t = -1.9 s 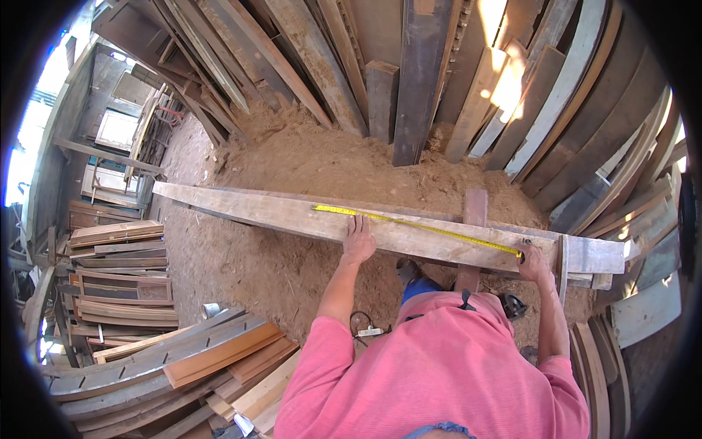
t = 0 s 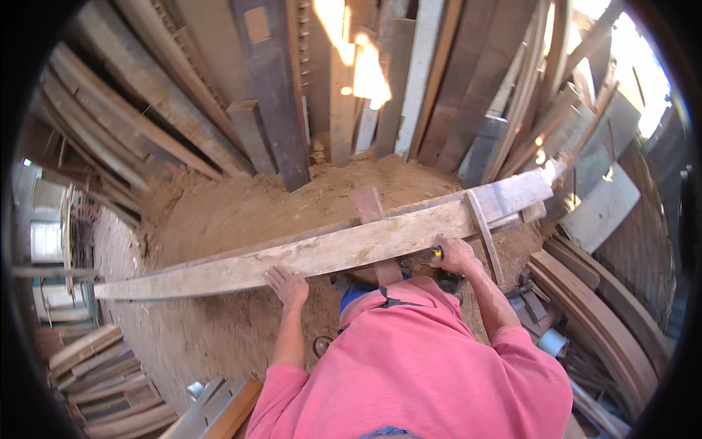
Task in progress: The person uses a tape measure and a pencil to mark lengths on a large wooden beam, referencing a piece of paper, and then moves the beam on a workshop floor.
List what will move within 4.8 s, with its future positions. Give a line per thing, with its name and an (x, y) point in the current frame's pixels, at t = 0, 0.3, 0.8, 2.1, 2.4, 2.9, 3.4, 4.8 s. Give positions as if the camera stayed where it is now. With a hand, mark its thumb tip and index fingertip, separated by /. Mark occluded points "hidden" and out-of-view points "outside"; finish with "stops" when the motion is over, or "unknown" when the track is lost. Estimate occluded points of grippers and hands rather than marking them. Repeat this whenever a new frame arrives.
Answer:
yellow and black tape measure: (438, 254) (428, 246) (369, 238) (230, 280) (244, 303) (237, 330) (229, 346) hidden
left hand: (299, 273)/(278, 265) (301, 268)/(278, 260) (320, 299)/(306, 284) (324, 349)/(335, 338) (298, 342)/(307, 330) (286, 364)/(291, 350) (254, 398)/(259, 390) (224, 380)/(228, 379)
right hand: (439, 260)/(440, 246) (426, 253)/(427, 237) (368, 245)/(365, 225) (231, 283)/(224, 277) (245, 306)/(240, 306) (240, 332)/(242, 329) (228, 349)/(231, 344) (215, 328)/(220, 325)

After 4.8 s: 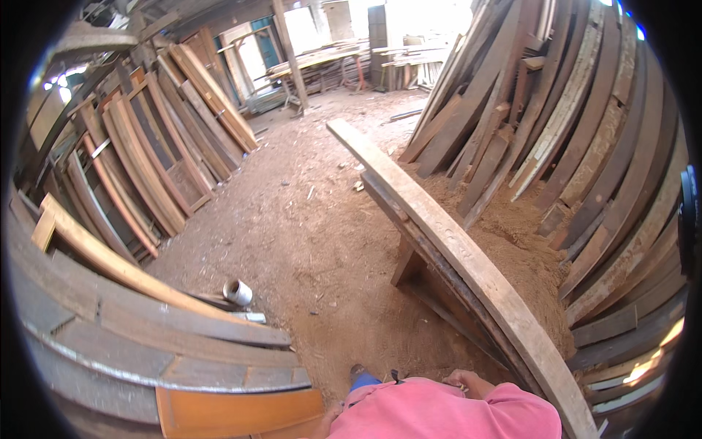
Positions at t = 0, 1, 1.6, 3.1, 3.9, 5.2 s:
yellow and black tape measure: hidden hidden (470, 393) (489, 402) outside hidden
left hand: (351, 406)/(349, 405) (424, 313)/(422, 291) (480, 281)/(487, 265) (530, 336)/(543, 322) (538, 410)/(558, 398) outside/(586, 432)
right hand: (445, 383)/(443, 383) (450, 385)/(451, 390) (480, 384)/(476, 385) (494, 395)/(493, 395) outside unknown

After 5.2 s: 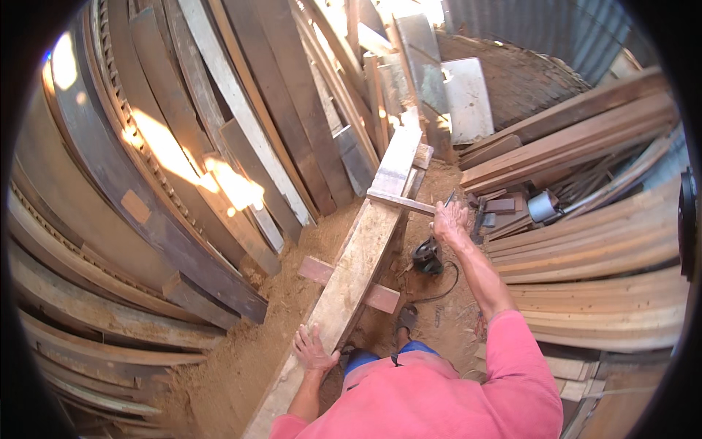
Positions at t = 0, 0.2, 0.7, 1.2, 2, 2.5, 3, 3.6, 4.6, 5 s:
yellow and black tape measure: hidden hidden hidden (467, 335) (447, 352) (383, 343) (419, 301) (421, 285) (392, 328) (377, 339)
long pale wooden beam: (302, 368) (302, 368) (302, 368) (302, 368) (302, 368) (289, 393) (296, 396) (292, 404) (317, 392) (309, 391)
wooden try square: (394, 181) (395, 179) (415, 182) (477, 279) (354, 350) stops
short reddish wooden board: (349, 284) (349, 284) (349, 284) (349, 284) (349, 284) (349, 284) (359, 276) (359, 272) (343, 283) (334, 291)
left hand: (337, 353)/(314, 325) (336, 356)/(315, 327) (335, 356)/(314, 327) (331, 357)/(309, 327) (332, 349)/(310, 323) (283, 397)/(270, 388) (288, 397)/(270, 389) (323, 387)/(292, 380) (290, 392)/(287, 397) (295, 374)/(291, 378)
right hand: (439, 222)/(442, 213) (429, 211)/(431, 206) (444, 242)/(448, 237) (455, 325)/(463, 328) (440, 348)/(439, 350) (374, 330)/(372, 330) (401, 286)/(405, 287) (406, 279)/(410, 286) (376, 323)/(380, 323) (365, 335)/(372, 332)

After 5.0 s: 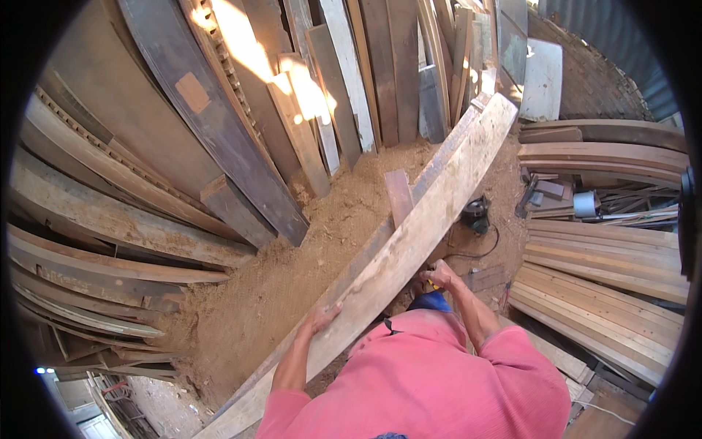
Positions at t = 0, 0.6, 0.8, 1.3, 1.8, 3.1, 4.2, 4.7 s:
yellow and black tape measure: (432, 283) (435, 300) (433, 271) (435, 251) (449, 270) (425, 302) (438, 266) (415, 221)
long pale wooden beam: (338, 327) (340, 318) (328, 326) (333, 321) (329, 332) (317, 339) (366, 292) (366, 292)
short reddish wooden board: (407, 223) (401, 252) (401, 252) (401, 252) (401, 252) (396, 263) (398, 276) (398, 276)
left hand: (340, 306)/(328, 310) (355, 284)/(343, 287) (321, 317)/(312, 316) (318, 317)/(314, 317) (336, 318)/(328, 305) (316, 322)/(317, 323) (437, 275)/(438, 260) (421, 224)/(415, 204)
right hand: (422, 276)/(427, 275) (421, 291)/(425, 287) (420, 257)/(422, 261) (427, 233)/(427, 236) (441, 256)/(439, 252) (408, 297)/(413, 295) (469, 267)/(446, 270) (482, 304)/(480, 305)

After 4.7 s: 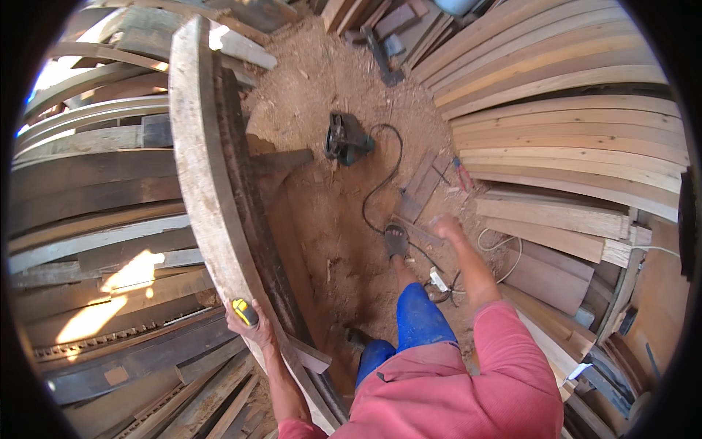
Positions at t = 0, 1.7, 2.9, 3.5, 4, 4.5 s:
yellow and black tape measure: (245, 313) (252, 291) (279, 329) (380, 355) (476, 387) hidden
pencil: hidden (418, 277) (424, 325) (431, 363) hidden hidden
left hand: (253, 304)/(229, 303) (265, 287)/(234, 283) (289, 332)/(273, 321) (385, 362)/(389, 348) (470, 401)/(482, 387) (510, 378)/(515, 366)
right hand: (432, 226)/(433, 223) (414, 280)/(415, 276) (417, 330)/(420, 326) (439, 364)/(435, 354) (487, 376)/(480, 374) (467, 392)/(462, 392)

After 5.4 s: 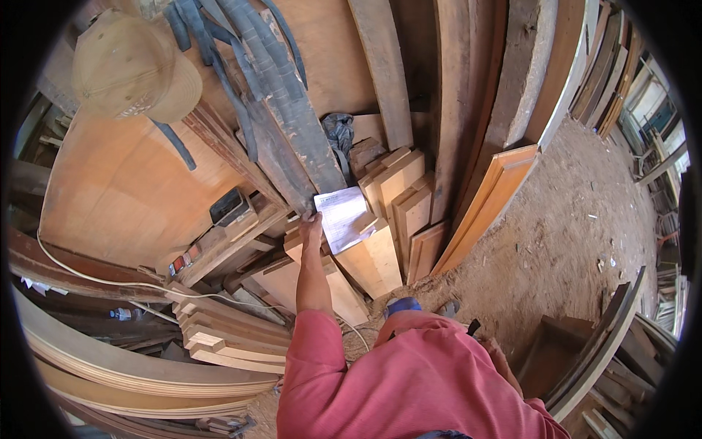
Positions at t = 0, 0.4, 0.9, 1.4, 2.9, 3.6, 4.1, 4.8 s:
right hand: (476, 342)/(475, 342) (477, 334)/(478, 335) (474, 321)/(476, 324) (474, 329)/(475, 333) (472, 328)/(474, 328) stops

